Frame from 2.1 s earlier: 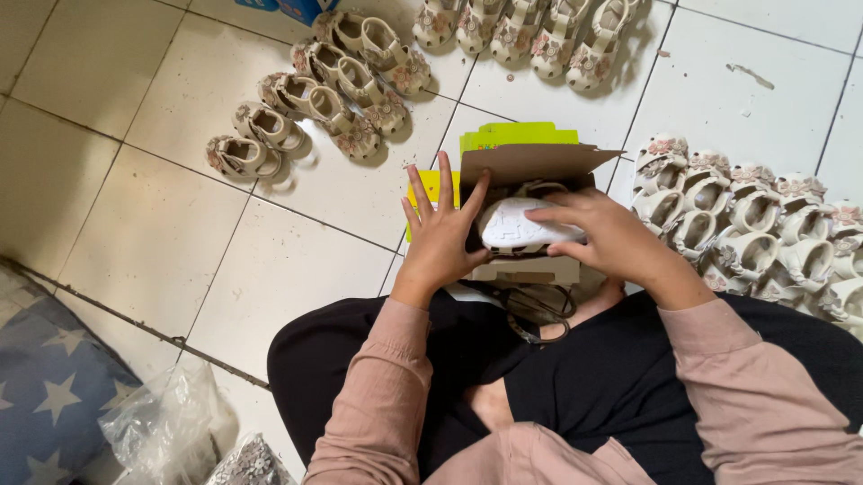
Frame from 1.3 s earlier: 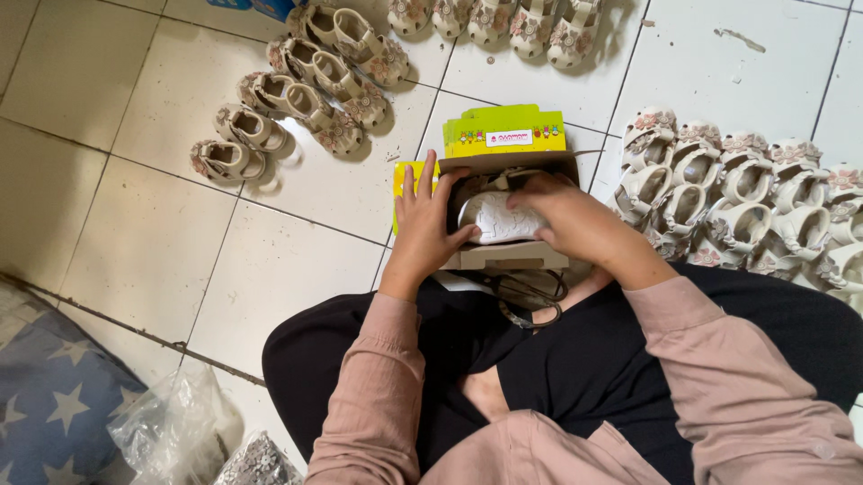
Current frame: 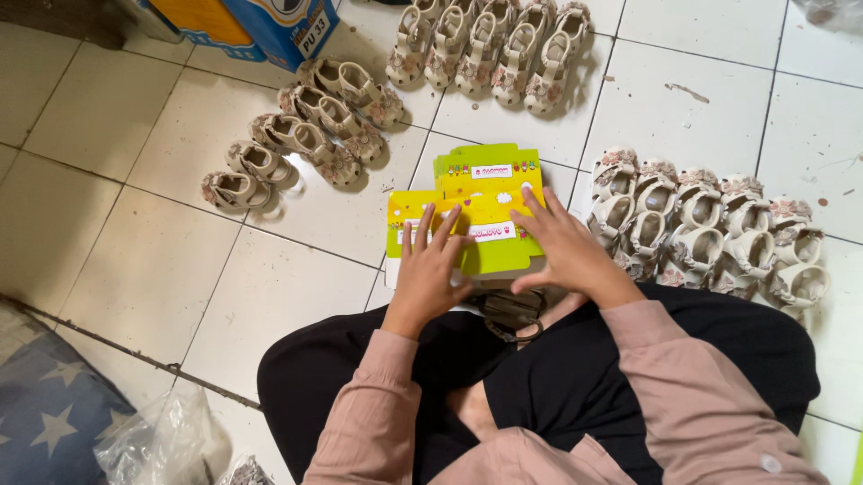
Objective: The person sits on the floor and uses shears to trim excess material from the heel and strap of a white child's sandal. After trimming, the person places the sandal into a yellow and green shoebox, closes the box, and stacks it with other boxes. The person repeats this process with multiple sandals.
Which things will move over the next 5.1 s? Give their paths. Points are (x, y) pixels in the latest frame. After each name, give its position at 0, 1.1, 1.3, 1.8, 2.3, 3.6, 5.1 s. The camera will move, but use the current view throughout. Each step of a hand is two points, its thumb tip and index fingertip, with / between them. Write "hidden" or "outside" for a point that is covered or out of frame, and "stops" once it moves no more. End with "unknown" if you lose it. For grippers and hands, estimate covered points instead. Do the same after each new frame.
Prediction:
yellow and green shoebox: (485, 232) (484, 238) (525, 220) outside outside outside hidden
left hand: (462, 275)/(467, 240) (477, 272)/(483, 219) (517, 270)/(501, 225) (571, 286)/(570, 253) (497, 266)/(489, 242) (477, 260)/(472, 237) (450, 272)/(407, 228)
right hand: (517, 290)/(511, 211) (515, 269)/(490, 219) (526, 271)/(615, 218) outside outside outside (527, 296)/(516, 239)

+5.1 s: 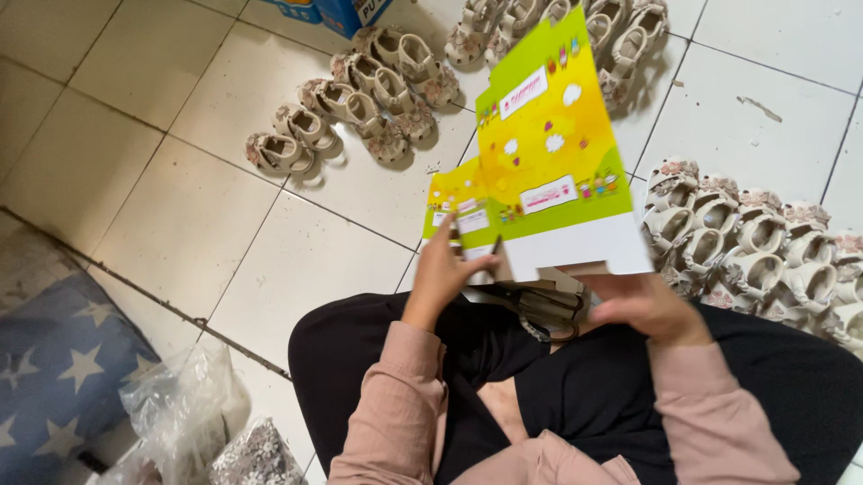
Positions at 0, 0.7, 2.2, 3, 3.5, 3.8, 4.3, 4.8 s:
yellow and green shoebox: (546, 162) (527, 215) (524, 231) (537, 199) (545, 191) stops
white child's sandal with flowers: (305, 127) (305, 127) (305, 127) (305, 127) (305, 127) (305, 127) (294, 115) (316, 196)
white child's sandal with flowers: (332, 98) (332, 98) (332, 98) (332, 98) (332, 98) (326, 93) (329, 99) (354, 164)
left hand: (497, 263)/(455, 211) (505, 298)/(438, 207) (487, 234)/(465, 204) (460, 237)/(430, 179) (285, 216)/(284, 207) (312, 192)/(307, 184) (312, 194)/(307, 184) (258, 208)/(288, 162)
right hand: (580, 297)/(574, 237) (568, 184)/(538, 163) (547, 215)/(553, 202) (519, 214)/(526, 210) (348, 154)/(346, 147) (303, 123)/(306, 103) (307, 112)/(306, 105) (362, 222)/(337, 185)

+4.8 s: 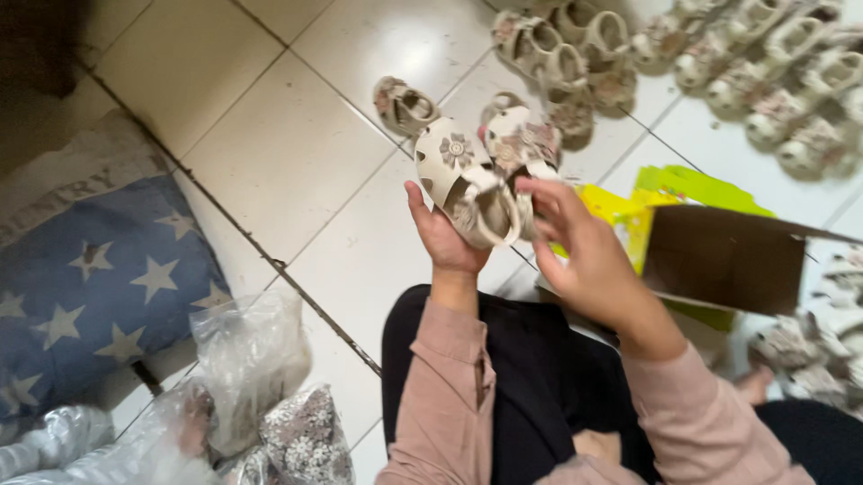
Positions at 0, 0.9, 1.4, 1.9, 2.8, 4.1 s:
white child's sandal with flowers: (462, 182) (576, 270) (538, 261) (526, 252) (630, 291) (628, 301)
white child's sandal with flowers: (523, 159) (658, 269) (608, 257) (579, 272) hidden hidden
metal shears with wrapped handles: hidden (641, 362) (640, 366) (735, 387) (720, 411) (731, 400)
left hand: (411, 185)/(455, 138) (546, 256)/(613, 238) (515, 252)/(561, 234) (504, 249)/(530, 230) (665, 344)/(599, 237) (661, 331)/(604, 243)
right hand: (540, 243)/(528, 191) (654, 378)/(643, 361) (660, 384)/(646, 356) (736, 427)/(744, 375) (698, 450)/(740, 392) (720, 418)/(756, 386)

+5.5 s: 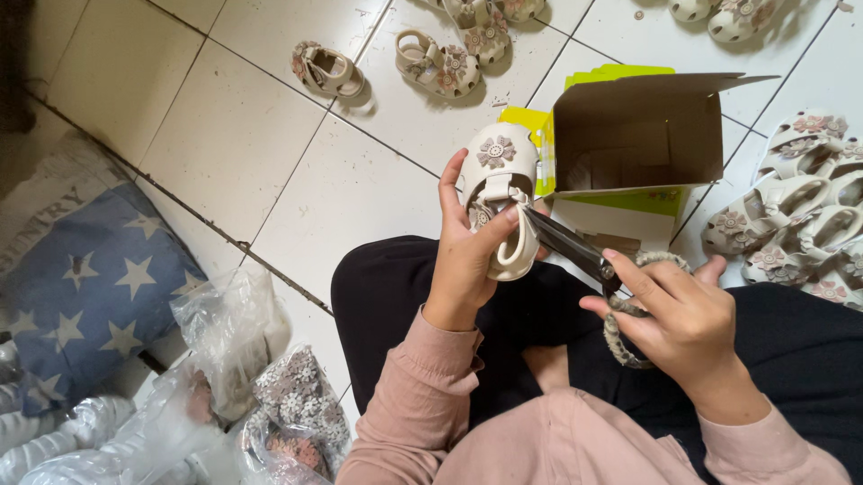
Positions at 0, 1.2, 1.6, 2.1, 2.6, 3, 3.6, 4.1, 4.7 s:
white child's sandal with flowers: (502, 197) (378, 172) (473, 185) (492, 195) stops
white child's sandal with flowers: hidden (501, 186) (548, 203) (530, 194) (486, 187) (518, 205) (520, 208) (502, 201) (490, 200)
metal shears with wrapped handles: (604, 273) (502, 224) (609, 249) (579, 274) (640, 273) (622, 283) (624, 288) (614, 290) (604, 293)
left hand: (516, 212)/(466, 150) (347, 169)/(331, 149) (450, 173)/(444, 156) (511, 200)/(518, 159) (489, 222)/(489, 150) (513, 239)/(515, 164) (512, 239)/(518, 167) (507, 235)/(504, 165) (494, 234)/(487, 164)
right hand: (590, 301)/(613, 257) (515, 249)/(508, 214) (571, 252)/(603, 224) (548, 283)/(567, 255) (604, 307)/(640, 254) (596, 315)/(623, 261) (598, 313)/(621, 264) (592, 314)/(617, 268) (575, 323)/(606, 274)

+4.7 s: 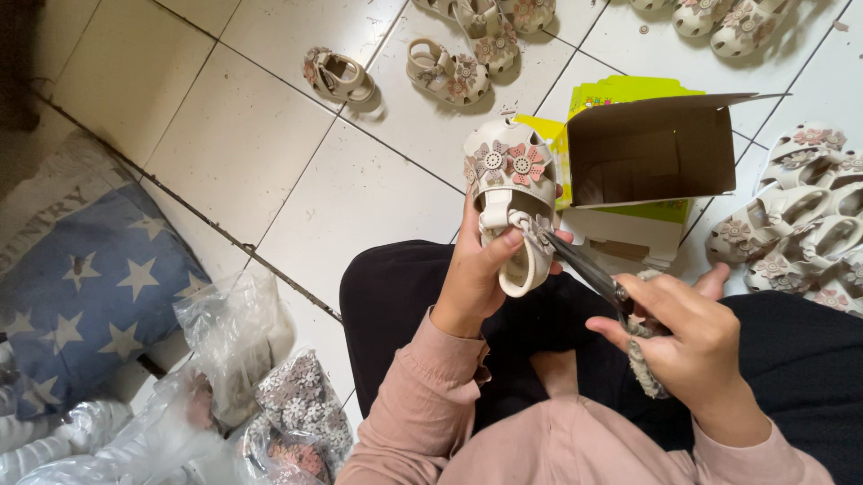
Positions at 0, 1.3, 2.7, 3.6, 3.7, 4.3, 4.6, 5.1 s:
yellow and green shoebox: (649, 152) (649, 152) (622, 156) (627, 171) (629, 171) (629, 171) (624, 173) (619, 176)
white child's sandal with flowers: (538, 192) (538, 192) (538, 192) (538, 192) (538, 192) (554, 202) (743, 155) (653, 175)
white child's sandal with flowers: (512, 202) (504, 203) (705, 173) (612, 165) (614, 166) (646, 151) stops
left hand: (519, 235)/(508, 167) (522, 238)/(495, 165) (586, 193)/(589, 154) (576, 188)/(574, 116) (546, 165)/(534, 126) (513, 216)/(483, 167) (583, 165)/(583, 131) (570, 202)/(587, 129)
right hand: (593, 326)/(625, 277) (583, 318)/(614, 282) (756, 208)/(728, 182) (637, 174)/(644, 161) (652, 165)/(665, 154) (596, 253)/(585, 221) (712, 209)/(734, 153) (666, 212)/(662, 175)

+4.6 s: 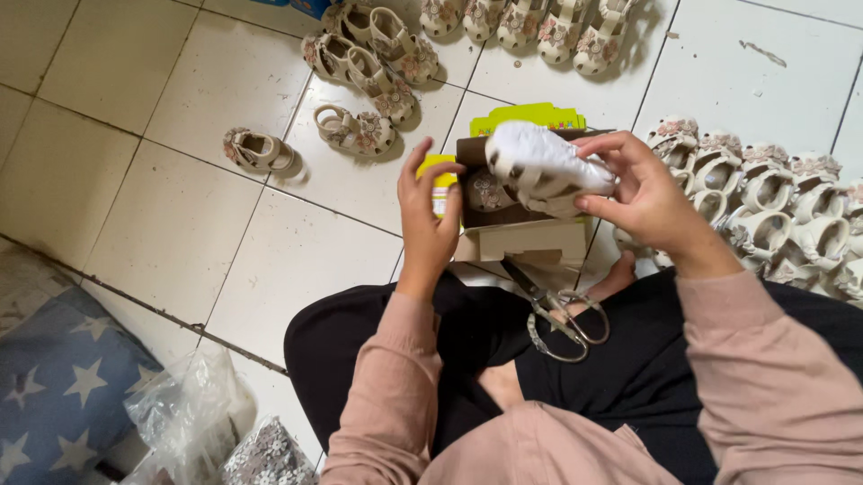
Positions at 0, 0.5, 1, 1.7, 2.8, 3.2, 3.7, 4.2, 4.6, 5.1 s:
yellow and green shoebox: (519, 189) (522, 190) (520, 195) (517, 194) (521, 186) (547, 174) outside outside outside outside
white child's sandal with flowers: (546, 167) (521, 188) (520, 202) (520, 201) hidden hidden hidden hidden hidden hidden
left hand: (470, 191)/(456, 164) (475, 223)/(472, 158) (485, 216)/(470, 161) (482, 227)/(473, 202) (504, 242)/(513, 185) (549, 231)/(545, 174) (671, 270)/(686, 223) (599, 248)/(596, 214) (616, 247)/(614, 214) (565, 240)/(561, 208)
right hand: (577, 208)/(578, 159) (556, 216)/(545, 185) (554, 220)/(542, 205) (569, 215)/(573, 175) (541, 235)/(515, 175) (562, 206)/(651, 142) outside outside outside outside

